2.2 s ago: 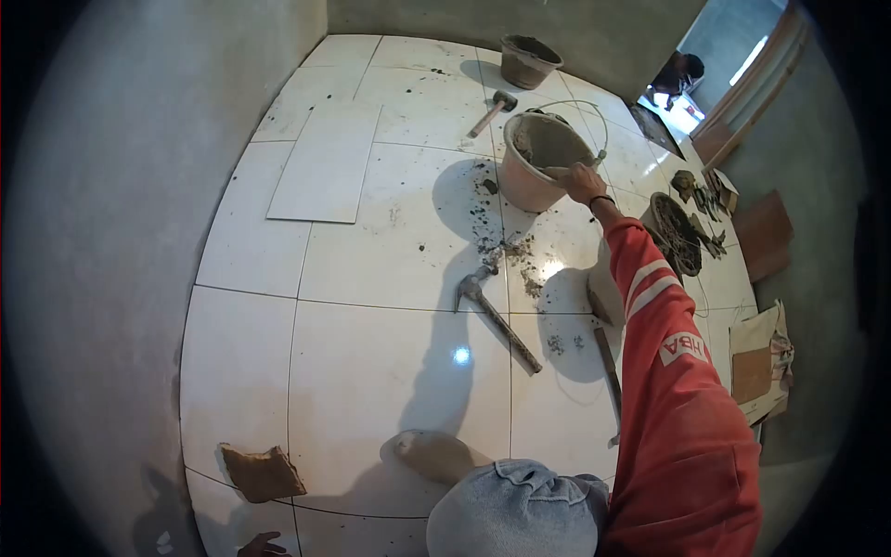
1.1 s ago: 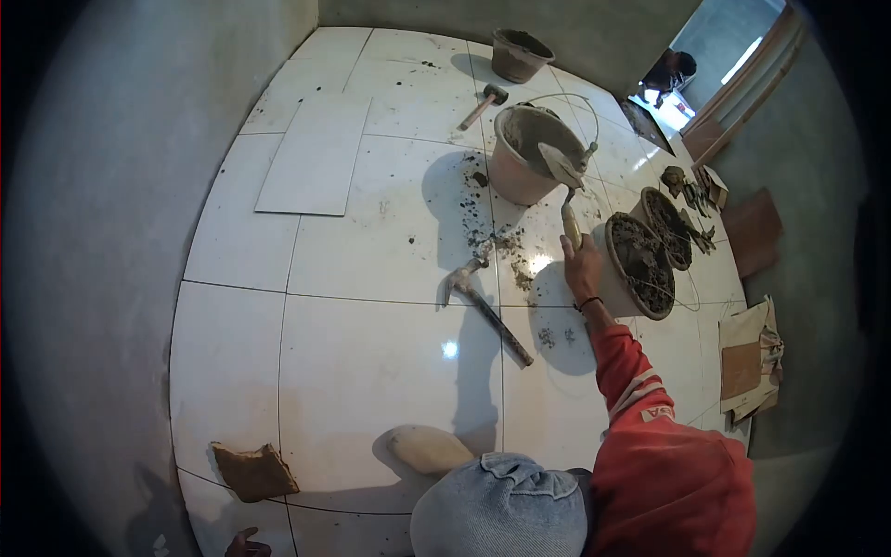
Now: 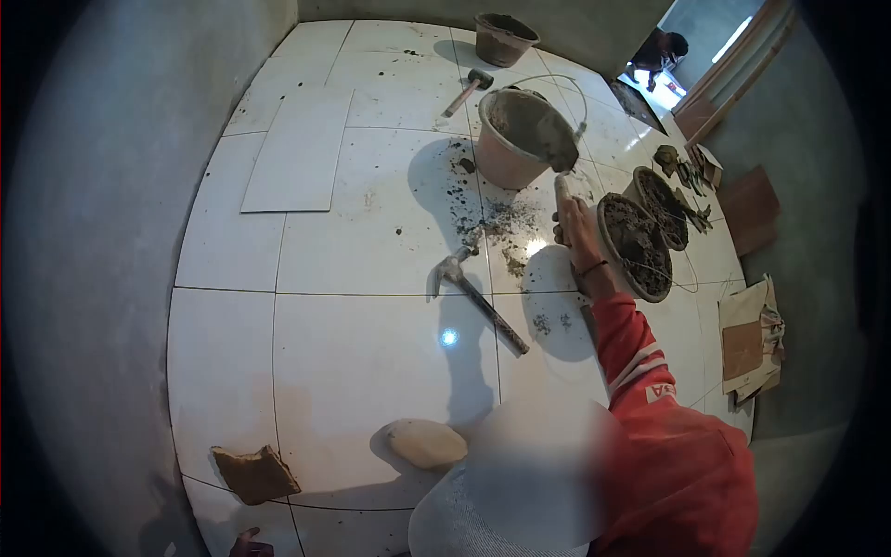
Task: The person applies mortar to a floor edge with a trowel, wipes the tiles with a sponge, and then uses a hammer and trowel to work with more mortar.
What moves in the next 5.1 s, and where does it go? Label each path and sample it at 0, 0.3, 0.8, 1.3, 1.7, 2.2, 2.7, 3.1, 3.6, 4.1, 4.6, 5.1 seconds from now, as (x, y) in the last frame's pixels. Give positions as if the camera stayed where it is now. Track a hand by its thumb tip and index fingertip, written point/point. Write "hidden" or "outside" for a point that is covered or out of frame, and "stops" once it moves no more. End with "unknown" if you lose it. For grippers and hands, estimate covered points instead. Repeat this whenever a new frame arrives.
mortar trowel: (561, 164) (587, 167) (550, 161) outside outside outside outside outside outside outside outside outside
left hand: (268, 555)/(258, 533) (269, 556)/(260, 538) outside unknown
right hand: (570, 196)/(563, 195) (581, 195)/(573, 208) (552, 200)/(543, 208) outside/(197, 556) outside outside outside outside outside outside outside outside

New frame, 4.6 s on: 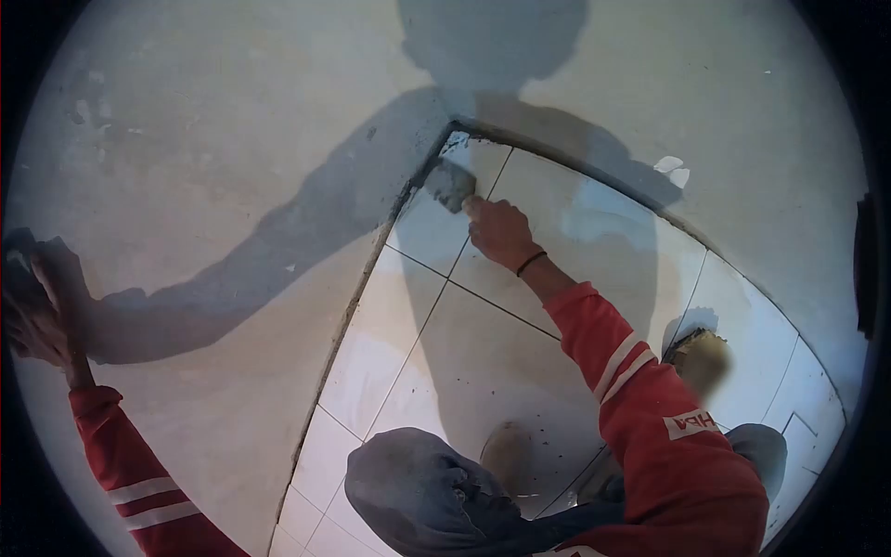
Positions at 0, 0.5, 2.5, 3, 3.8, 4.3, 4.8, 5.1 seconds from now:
mortar trowel: (462, 196) (486, 167) (481, 171) (462, 213) (494, 200) (500, 160) (487, 156) (496, 171)
right hand: (474, 228)/(479, 217) (498, 191)/(500, 171) (493, 182)/(496, 176) (480, 233)/(477, 214) (510, 214)/(508, 205) (511, 161)/(523, 174) (500, 162)/(503, 164) (511, 183)/(514, 178)

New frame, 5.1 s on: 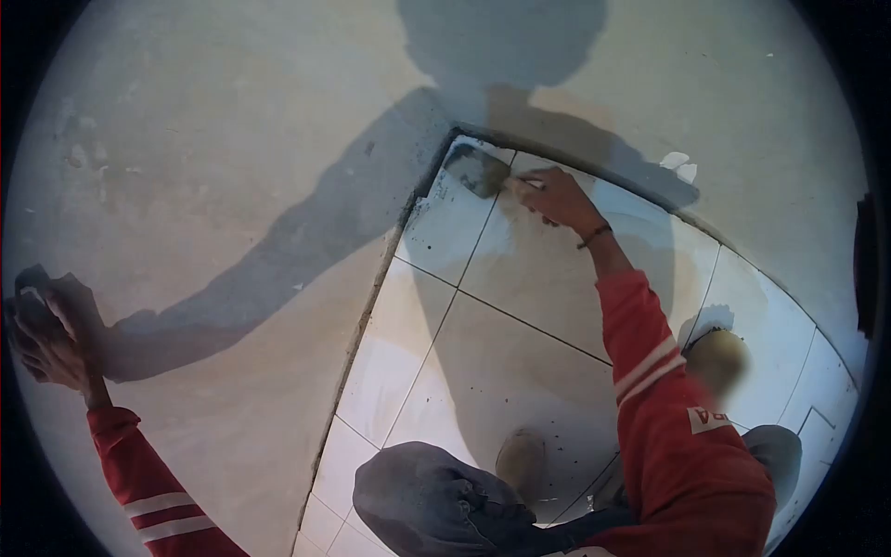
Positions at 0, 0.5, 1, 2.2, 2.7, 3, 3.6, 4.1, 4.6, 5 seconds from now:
mortar trowel: (498, 178) (547, 178) (546, 179) (476, 193) (485, 247) (454, 251) (457, 227) (449, 236) (533, 254) hidden
right hand: (514, 190)/(517, 184) (567, 188)/(572, 182) (564, 188)/(568, 181) (491, 212)/(491, 199) (502, 256)/(503, 246) (474, 266)/(479, 259) (472, 251)/(475, 237) (465, 264)/(470, 243) (595, 286)/(598, 271) unknown

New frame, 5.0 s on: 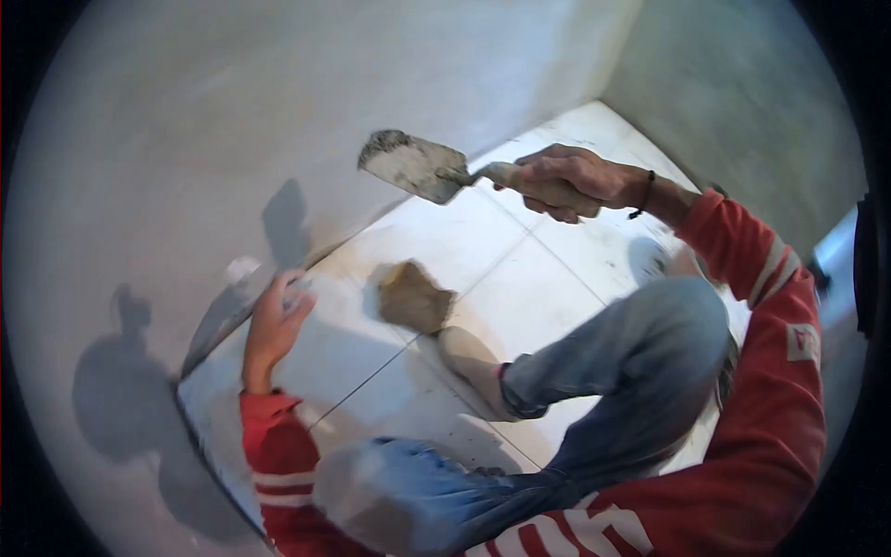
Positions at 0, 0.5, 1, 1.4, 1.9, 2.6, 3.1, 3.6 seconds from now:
mortar trowel: (459, 175) (680, 299) (715, 320) (677, 430) (667, 432) hidden hidden hidden
dirty yellow-brown sponge: (415, 298) (415, 298) (415, 298) (415, 298) (415, 298) (415, 298) (415, 298) (347, 307)
left hand: (283, 297)/(274, 275) (327, 271)/(328, 251) (423, 324)/(429, 308) (437, 343)/(447, 342) (425, 358)/(435, 351) (452, 346)/(446, 327) (480, 302)/(470, 287) (248, 271)/(225, 239)
right hand: (471, 172)/(466, 194) (675, 319)/(670, 315) (705, 337)/(698, 341) (655, 444)/(659, 444) (633, 443)/(648, 441) (596, 397)/(604, 386) (534, 282)/(533, 263) (368, 339)/(358, 296)

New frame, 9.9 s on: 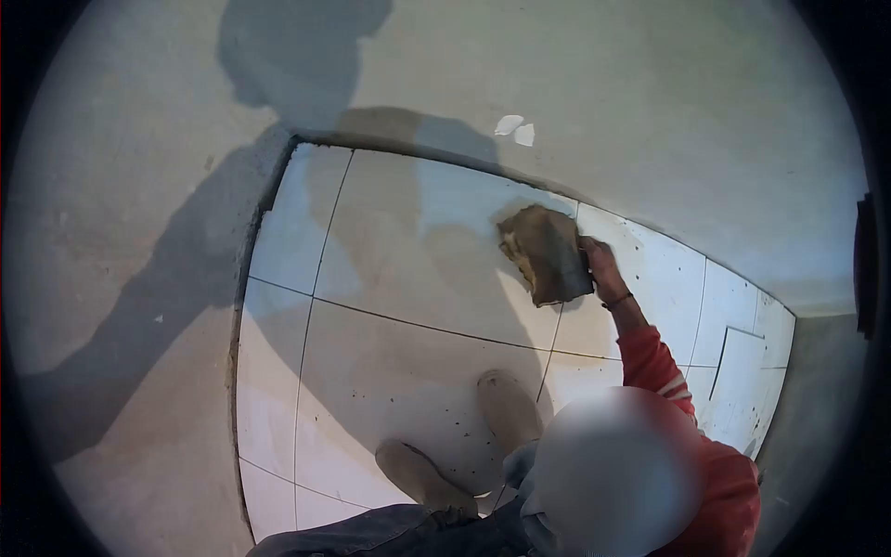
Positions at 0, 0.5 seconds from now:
dirty yellow-brown sponge: (543, 234) (438, 221)

